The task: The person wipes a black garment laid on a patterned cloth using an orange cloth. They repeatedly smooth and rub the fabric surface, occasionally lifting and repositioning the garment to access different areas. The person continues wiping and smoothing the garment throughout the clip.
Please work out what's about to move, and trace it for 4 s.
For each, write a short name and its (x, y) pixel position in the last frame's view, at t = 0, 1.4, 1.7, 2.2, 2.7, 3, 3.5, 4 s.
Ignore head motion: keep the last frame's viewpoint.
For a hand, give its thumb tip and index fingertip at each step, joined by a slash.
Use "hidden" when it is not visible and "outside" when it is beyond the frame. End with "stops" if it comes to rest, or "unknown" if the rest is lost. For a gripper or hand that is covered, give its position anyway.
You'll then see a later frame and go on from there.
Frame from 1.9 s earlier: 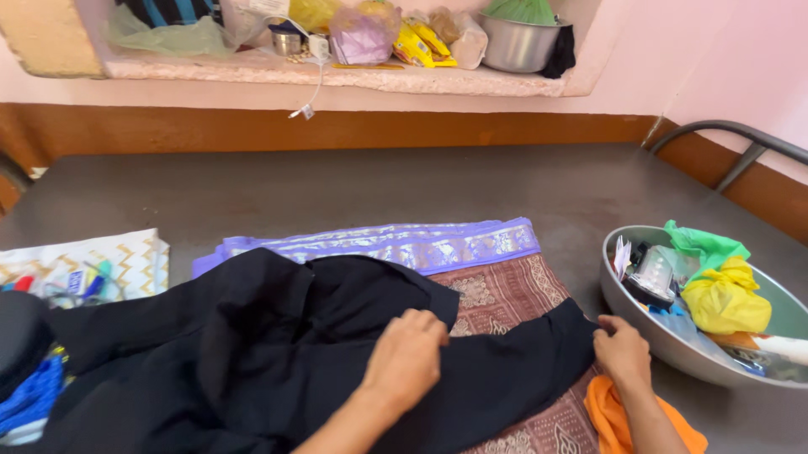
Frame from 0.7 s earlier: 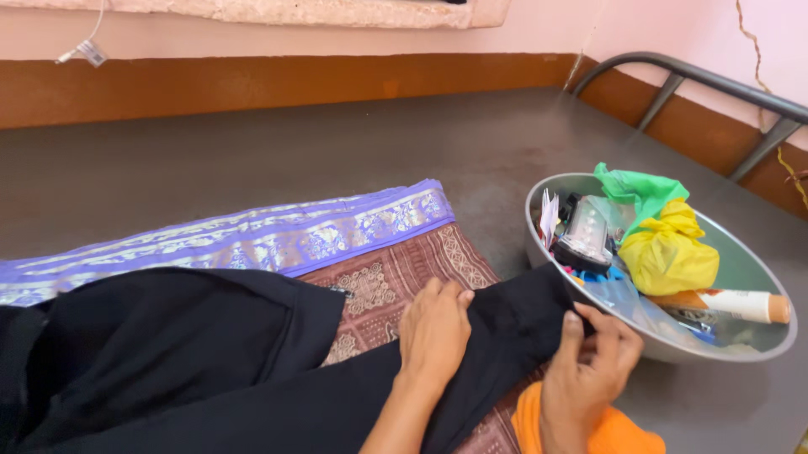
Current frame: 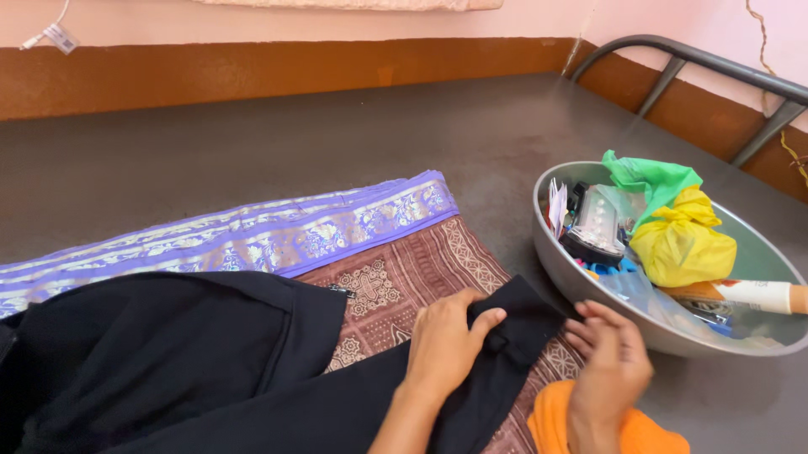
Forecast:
black garment: (215, 385) (211, 418) (216, 420) (229, 394) (231, 386) (227, 382) (229, 384) (222, 392)
left hand: (505, 303)/(485, 293) (497, 328)/(502, 307) (493, 325)/(500, 299) (478, 309)/(463, 317) (490, 292)/(483, 314) (526, 334)/(523, 334) (514, 336)/(500, 324) (497, 305)/(499, 286)
right hand: (603, 316)/(597, 308) (569, 273)/(566, 268) (506, 313)/(524, 288) (572, 304)/(585, 306) (590, 323)/(603, 260) (563, 330)/(556, 281) (569, 299)/(587, 264) (573, 301)/(572, 294)

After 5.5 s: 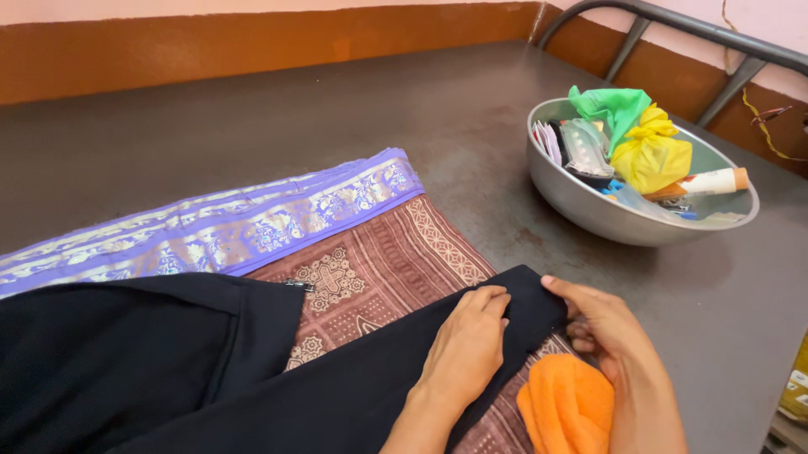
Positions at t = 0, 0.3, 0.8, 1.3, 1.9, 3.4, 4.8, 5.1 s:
black garment: (208, 385) (212, 385) (210, 385) (204, 391) (196, 394) (191, 389) outside outside
orange cloth: (571, 406) (571, 406) (571, 406) (571, 406) (571, 406) (571, 406) (586, 407) outside
left hand: (501, 329)/(510, 300) (513, 327)/(516, 295) (535, 362)/(541, 324) (541, 326)/(521, 315) (540, 334)/(518, 314) (485, 316)/(480, 301) outside outside
right hand: (549, 285)/(561, 305) (548, 300)/(556, 310) (558, 300)/(560, 297) (552, 291)/(553, 273) (566, 287)/(559, 263) (545, 295)/(539, 258) (595, 428)/(583, 339) outside

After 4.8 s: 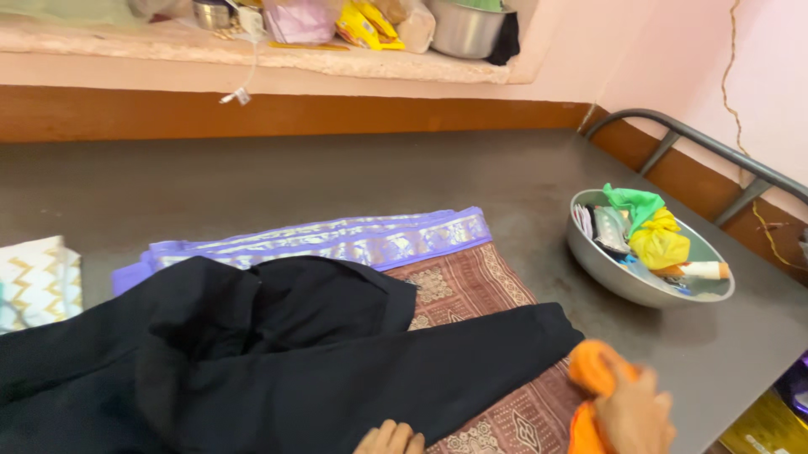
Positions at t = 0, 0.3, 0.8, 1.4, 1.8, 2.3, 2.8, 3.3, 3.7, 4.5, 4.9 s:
black garment: (234, 366) (234, 366) (234, 366) (234, 366) (234, 366) (234, 366) (234, 366) (234, 366) (234, 366) (234, 366) (273, 399)
orange cloth: (593, 385) (382, 402) (531, 362) (543, 342) (502, 388) (623, 405) stops
left hand: (419, 440)/(417, 431) (401, 445)/(399, 430) (413, 389)/(408, 365) (432, 412)/(390, 343) (438, 416)/(391, 336) (440, 413)/(395, 337) (428, 393)/(395, 332) (472, 443)/(477, 398) (440, 410)/(410, 346) outside/(318, 422) outside
right hand: (596, 400)/(596, 352) (414, 394)/(404, 368) (550, 359)/(554, 318) (537, 342)/(534, 314) (534, 390)/(525, 360) (507, 389)/(511, 359) (511, 395)/(518, 375) (514, 393)/(531, 367) (516, 391)/(530, 370) (501, 406)/(541, 380) (507, 414)/(531, 374)

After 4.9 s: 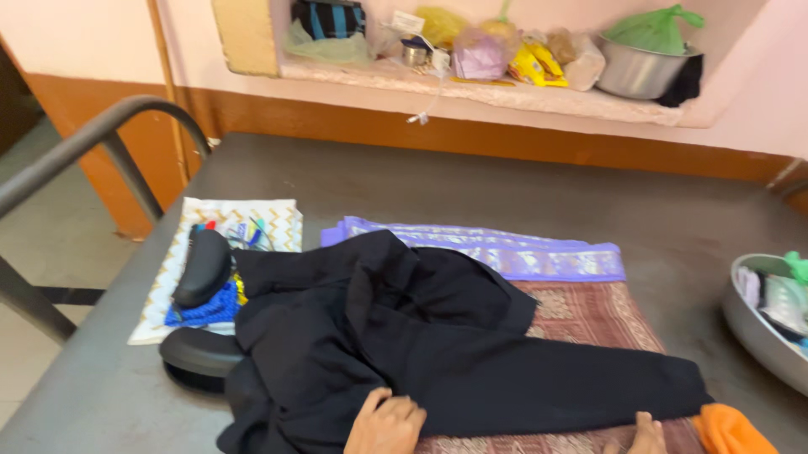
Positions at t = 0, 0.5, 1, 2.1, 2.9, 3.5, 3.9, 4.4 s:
black garment: (410, 347) (409, 346) (405, 349) (404, 341) (412, 335) (402, 328) (398, 327) (388, 319)
left hand: (414, 424)/(414, 414) (408, 401)/(384, 349) (346, 314)/(359, 291) (363, 317)/(369, 293) (372, 282)/(378, 278) (368, 278)/(357, 286) (364, 278)/(362, 275) (493, 359)/(491, 333)
right hand: (599, 430)/(630, 401) (435, 384)/(458, 345) (483, 371)/(522, 353) (532, 354)/(529, 331) (558, 345)/(567, 339) (390, 343)/(397, 311) (474, 360)/(497, 332) (500, 383)/(504, 357)

